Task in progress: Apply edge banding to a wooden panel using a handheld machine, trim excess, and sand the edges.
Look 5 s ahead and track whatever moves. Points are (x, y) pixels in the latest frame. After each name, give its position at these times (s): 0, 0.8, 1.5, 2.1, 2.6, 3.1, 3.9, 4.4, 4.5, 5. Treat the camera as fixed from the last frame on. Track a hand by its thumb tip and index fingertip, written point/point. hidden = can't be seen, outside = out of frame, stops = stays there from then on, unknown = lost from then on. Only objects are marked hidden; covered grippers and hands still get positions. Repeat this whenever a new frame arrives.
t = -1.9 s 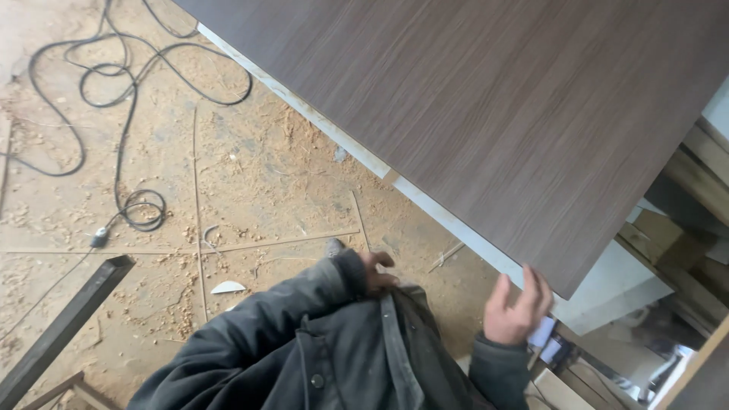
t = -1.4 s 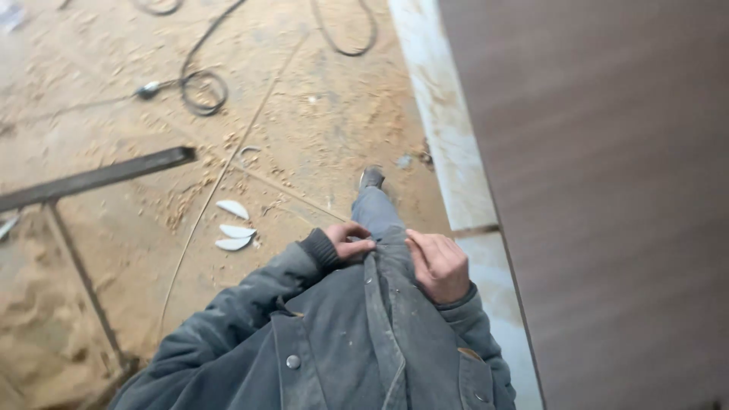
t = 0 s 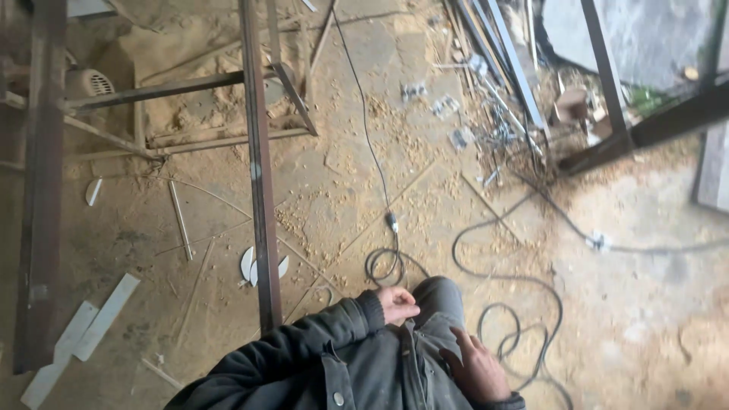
teal handheld edge banding machine with tape reel: hidden (112, 274) (112, 274) (302, 250) (325, 163) (328, 175) (460, 347) outside outside outside
left hand: (416, 312)/(412, 306) (383, 284)/(384, 290) (383, 276)/(383, 279) (384, 251)/(365, 266) (411, 206)/(400, 211) (487, 275)/(472, 283) (664, 355)/(666, 369) outside outside outside
right hand: (442, 353)/(455, 327) (399, 271)/(385, 255) (366, 244)/(357, 242) (254, 294)/(242, 301) (311, 233)/(292, 223) (324, 229)/(315, 224) outside outside outside outside

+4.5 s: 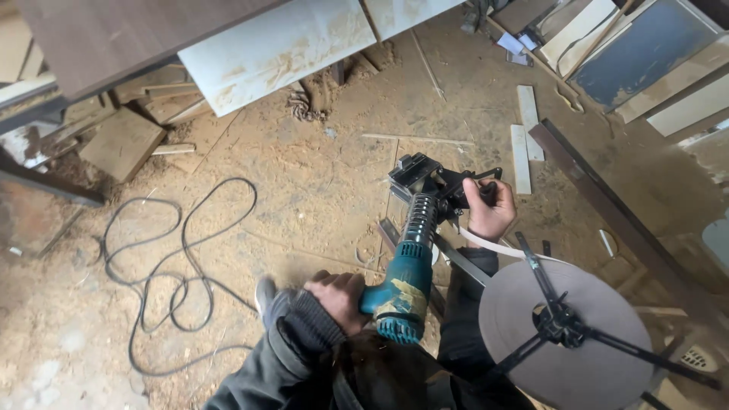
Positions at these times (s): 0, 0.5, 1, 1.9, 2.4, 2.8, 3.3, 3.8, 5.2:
teal handheld edge banding machine with tape reel: (421, 224) (448, 82) (450, 2) outside outside outside (450, 3) outside (461, 27)
left hand: (375, 308)/(358, 293) (397, 69)/(396, 60) (400, 9)/(403, 1) outside outside outside outside outside outside
right hand: (468, 181)/(482, 183) (510, 50)/(526, 45) outside outside outside outside outside outside outside

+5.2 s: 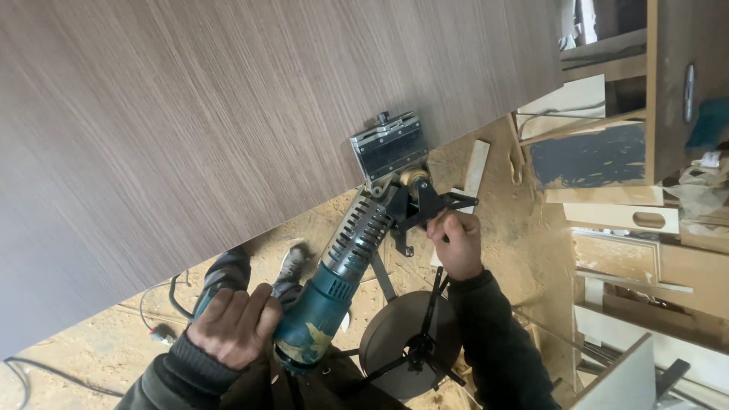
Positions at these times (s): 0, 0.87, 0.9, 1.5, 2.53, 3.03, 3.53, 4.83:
left hand: (261, 306)/(264, 296) (260, 302)/(263, 291) (260, 303)/(263, 291) (261, 295)/(264, 285) (273, 326)/(260, 324) unknown
right hand: (450, 219)/(439, 240) (450, 211)/(441, 233) (450, 211)/(441, 233) (447, 205)/(439, 227) (440, 196)/(440, 220) (439, 194)/(441, 218) (455, 192)/(455, 219) (462, 189)/(460, 214)

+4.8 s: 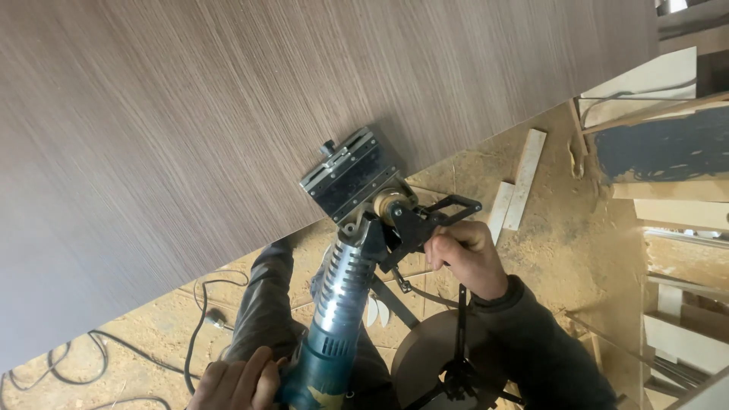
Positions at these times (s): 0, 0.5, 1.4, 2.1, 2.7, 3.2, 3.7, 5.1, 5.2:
teal handheld edge banding machine with tape reel: (349, 277) (318, 297) (384, 260) (351, 280) (296, 304) (335, 282) (398, 254) (322, 283) (332, 273)
left hand: (274, 366)/(259, 366) (286, 386)/(264, 381) (302, 354)/(304, 347) (273, 372)/(263, 366) unknown
right hand: (438, 238)/(439, 263) (398, 252)/(409, 275) (478, 221)/(477, 245) (440, 237)/(443, 260) (371, 256)/(385, 276) (416, 238)/(423, 260) (501, 219)/(497, 244) (397, 235)/(407, 256) (414, 231)/(421, 253)

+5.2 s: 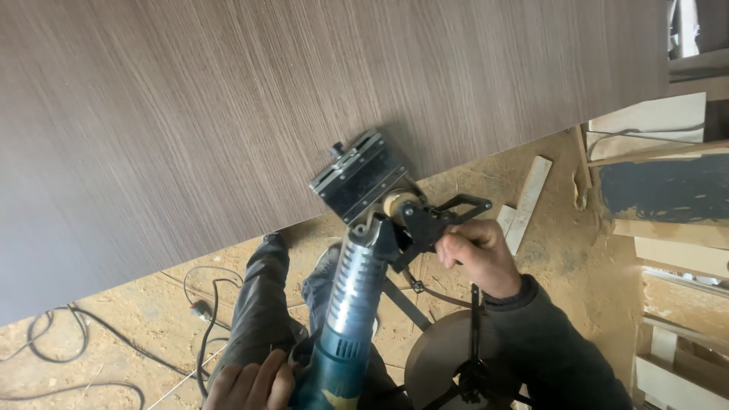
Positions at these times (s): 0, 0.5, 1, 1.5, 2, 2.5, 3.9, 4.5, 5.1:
teal handheld edge banding machine with tape reel: (359, 277) (411, 250) (382, 261) (281, 294) (352, 261) (442, 238) (485, 230) (479, 238) (479, 239)
left hand: (285, 369)/(275, 368) (315, 340)/(320, 324) (307, 359)/(307, 338) (270, 358)/(260, 357) (294, 358)/(281, 353) (372, 328)/(371, 317) (438, 168)/(443, 145) (435, 83)/outside (455, 85)/outside
right hand: (447, 241)/(451, 263) (514, 223)/(509, 250) (474, 220)/(476, 243) (343, 232)/(356, 248) (431, 211)/(441, 235) (527, 203)/(528, 224) (530, 248)/(534, 247) (513, 250)/(517, 251) (514, 250)/(518, 252)

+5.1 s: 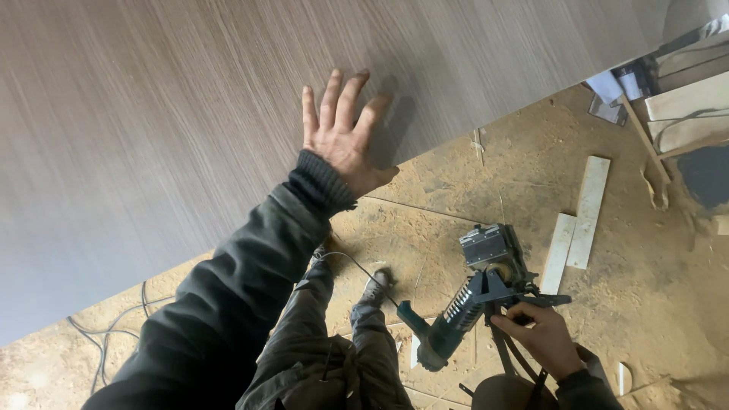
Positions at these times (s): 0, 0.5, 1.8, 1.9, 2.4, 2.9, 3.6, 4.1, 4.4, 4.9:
teal handheld edge banding machine with tape reel: (461, 307) (457, 303) (440, 289) (439, 287) (437, 289) (458, 266) (513, 277) (482, 356) (458, 336) (499, 384)
left hand: (389, 174)/(380, 94) (330, 193)/(315, 123) (334, 202)/(302, 134) (350, 196)/(316, 125) (355, 206)/(290, 119) (423, 192)/(376, 119) (408, 261)/(435, 234) (416, 296)/(420, 293) (385, 273)/(391, 264) (393, 304)/(397, 295)
right hand: (497, 322)/(506, 323) (489, 318)/(496, 319) (471, 301)/(478, 300) (471, 300)/(478, 298) (465, 302)/(473, 301) (481, 280)/(490, 278) (571, 301)/(565, 303) (552, 395)/(548, 390) (518, 372)/(516, 368) outside

